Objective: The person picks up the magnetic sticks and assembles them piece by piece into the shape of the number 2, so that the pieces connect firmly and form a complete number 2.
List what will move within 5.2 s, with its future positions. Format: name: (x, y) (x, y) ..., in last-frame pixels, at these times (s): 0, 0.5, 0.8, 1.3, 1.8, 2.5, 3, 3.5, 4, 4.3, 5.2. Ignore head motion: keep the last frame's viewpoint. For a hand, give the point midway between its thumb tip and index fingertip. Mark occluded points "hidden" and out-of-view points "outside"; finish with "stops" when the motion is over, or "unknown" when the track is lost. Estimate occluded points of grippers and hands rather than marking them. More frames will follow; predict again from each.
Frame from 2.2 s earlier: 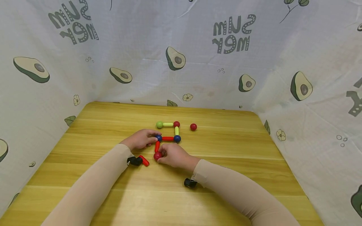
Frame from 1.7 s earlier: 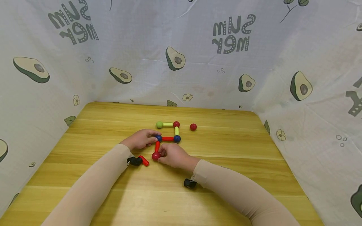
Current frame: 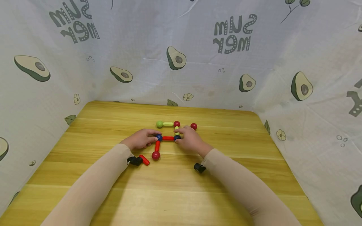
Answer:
red magnetic stick: (145, 160) (145, 160) (145, 160) (145, 160) (145, 160) (142, 159) (150, 151) (161, 149) (165, 154) stops
left hand: (166, 137) (166, 137) (159, 139) (151, 154) (151, 161) (147, 160) (155, 154) (166, 153) (170, 157) stops

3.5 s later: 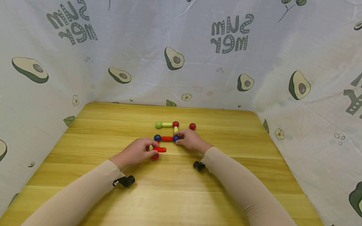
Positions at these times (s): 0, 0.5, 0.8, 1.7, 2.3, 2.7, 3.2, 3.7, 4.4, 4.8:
red magnetic stick: (159, 149) (164, 154) stops
red magnetic ball: (192, 126) (192, 126) (192, 126) (192, 126) (192, 126) (192, 126) (192, 126) (193, 127) (191, 132) (191, 137)
left hand: (165, 153) (169, 157) stops
right hand: (180, 139) (180, 139) (180, 139) (180, 139) (180, 139) (182, 136) (197, 124) (198, 127) (196, 134) (195, 140)

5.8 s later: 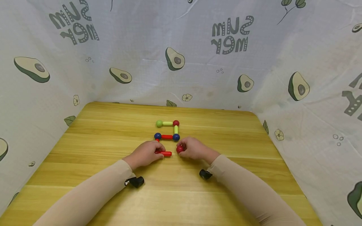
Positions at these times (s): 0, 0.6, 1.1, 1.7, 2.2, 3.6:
left hand: (171, 156) (171, 154) (171, 154) (171, 154) (171, 154) (153, 133)
right hand: (184, 153) (181, 154) (180, 155) (180, 155) (180, 155) (197, 138)

